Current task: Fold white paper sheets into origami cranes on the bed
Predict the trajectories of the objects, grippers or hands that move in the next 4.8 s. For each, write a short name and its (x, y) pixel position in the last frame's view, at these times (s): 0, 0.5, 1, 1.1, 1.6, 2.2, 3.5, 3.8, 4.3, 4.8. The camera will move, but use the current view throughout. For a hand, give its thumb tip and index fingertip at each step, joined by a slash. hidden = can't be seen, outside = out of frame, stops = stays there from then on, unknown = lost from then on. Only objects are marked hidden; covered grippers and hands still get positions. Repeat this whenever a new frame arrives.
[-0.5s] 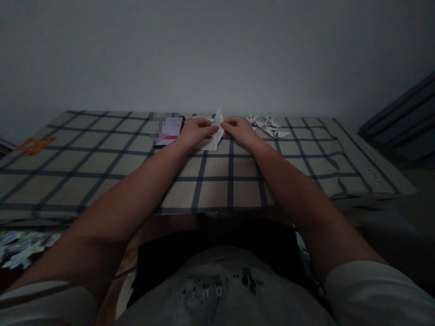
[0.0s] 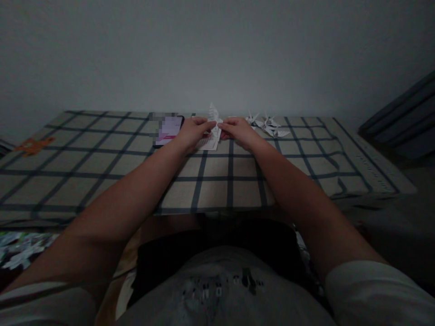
partly folded white paper crane: (215, 123) (213, 122) (211, 120) (211, 120) (208, 120) stops
left hand: (218, 123)/(213, 128) (218, 122)/(213, 126) (217, 119)/(211, 125) (215, 117)/(209, 125) (216, 124)/(210, 126) (215, 122)/(214, 121) (214, 120)/(211, 118) stops
right hand: (215, 124)/(219, 130) (215, 124)/(219, 132) (215, 125)/(219, 133) (214, 123)/(217, 131) (216, 128)/(218, 130) (216, 122)/(219, 123) (218, 121)/(218, 119) (216, 119)/(220, 125) (219, 120)/(220, 125) (216, 121)/(222, 130)

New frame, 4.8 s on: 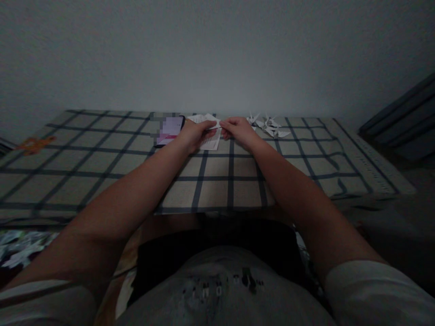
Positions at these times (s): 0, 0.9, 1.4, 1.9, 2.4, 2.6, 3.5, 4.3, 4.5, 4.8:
partly folded white paper crane: (207, 120) (212, 122) (214, 127) (214, 126) (215, 125) stops
left hand: (216, 122)/(211, 120) (214, 119)/(213, 121) (217, 123)/(213, 127) (217, 125)/(212, 126) (215, 127)/(213, 126) (219, 130)/(218, 127) (220, 123)/(218, 125) (221, 125)/(215, 127) stops
right hand: (216, 121)/(222, 131) (220, 122)/(224, 127) (216, 133)/(216, 128) (215, 129)/(217, 129) (216, 126)/(218, 127) (218, 125)/(220, 127) stops

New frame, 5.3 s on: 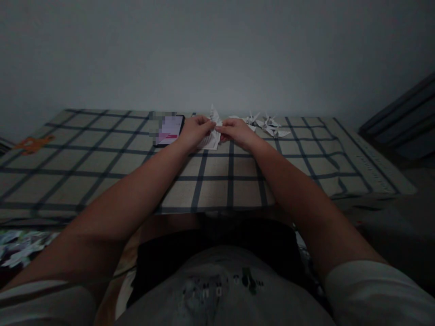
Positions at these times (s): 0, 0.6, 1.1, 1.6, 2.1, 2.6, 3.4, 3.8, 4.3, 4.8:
left hand: (214, 124)/(210, 128) (220, 124)/(216, 127) (219, 122)/(211, 127) (217, 123)/(210, 127) (217, 123)/(211, 127) (218, 122)/(212, 126) (221, 125)/(216, 125) (220, 124)/(220, 125) (221, 124)/(220, 135) (220, 126)/(222, 133)
right hand: (214, 128)/(220, 131) (216, 126)/(220, 130) (217, 126)/(222, 130) (214, 126)/(220, 131) (215, 131)/(218, 134) (214, 122)/(219, 130) (216, 121)/(220, 128) (217, 114)/(223, 123) (218, 112)/(223, 121) (217, 116)/(224, 124)

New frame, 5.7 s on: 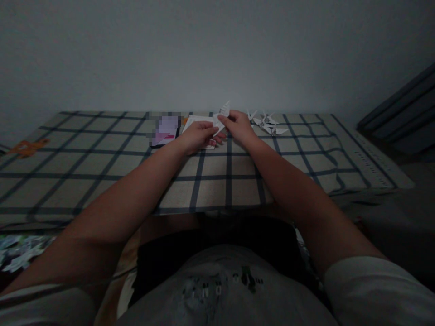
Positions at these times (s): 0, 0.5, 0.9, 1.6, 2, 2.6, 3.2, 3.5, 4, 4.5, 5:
partly folded white paper crane: (220, 120) (221, 118) (220, 121) (216, 124) (213, 118) (214, 114) (209, 120) (210, 121) (212, 122) stops
left hand: (220, 129)/(222, 133) (220, 132)/(222, 131) (221, 128)/(219, 132) (217, 130)/(216, 134) (216, 120)/(214, 128) (219, 119)/(217, 120) (205, 118)/(205, 122) (207, 120)/(208, 123) (209, 121)/(210, 124) (218, 123)/(215, 124) (214, 120)/(212, 125)
right hand: (216, 115)/(223, 123) (217, 113)/(224, 122) (215, 114)/(224, 123) (213, 116)/(219, 126) (212, 117)/(219, 127) (212, 123)/(219, 123) (216, 121)/(214, 112) (216, 122)/(213, 115) (216, 126)/(212, 118) (214, 118)/(216, 121) (215, 121)/(218, 115)

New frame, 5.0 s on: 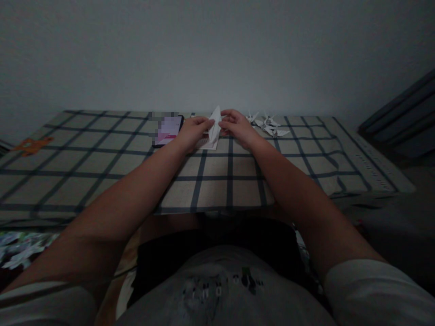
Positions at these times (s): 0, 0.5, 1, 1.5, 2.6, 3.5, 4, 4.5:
left hand: (217, 121)/(214, 125) (217, 125)/(214, 127) (217, 124)/(214, 128) (214, 121)/(213, 124) (217, 125)/(215, 126) (219, 127)/(218, 125) stops
right hand: (217, 122)/(220, 116) (215, 122)/(222, 119) (216, 124)/(221, 112) (216, 124)/(223, 111) (218, 131)/(214, 127) (219, 125)/(221, 124) stops

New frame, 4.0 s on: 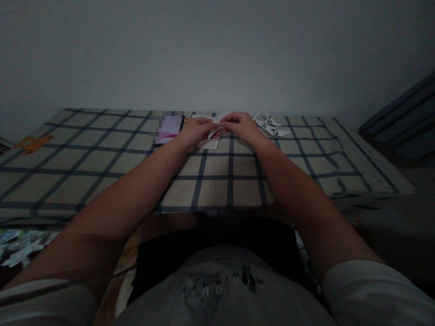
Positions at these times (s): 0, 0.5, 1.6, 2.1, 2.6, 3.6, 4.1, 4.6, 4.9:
partly folded white paper crane: (217, 123) (217, 123) (216, 125) (214, 123) (213, 122) (208, 118) (211, 122) stops
left hand: (220, 127)/(219, 127) (219, 129)/(219, 128) (218, 130)/(215, 133) (218, 125)/(212, 129) (217, 123)/(211, 128) (210, 115)/(206, 122) (214, 122)/(208, 123) (213, 118)/(209, 121) (217, 117)/(212, 122)
right hand: (220, 125)/(221, 124) (220, 125)/(221, 124) (218, 122)/(223, 127) (217, 122)/(219, 125) (215, 127)/(221, 133) (216, 126)/(218, 133) (219, 121)/(221, 127) stops

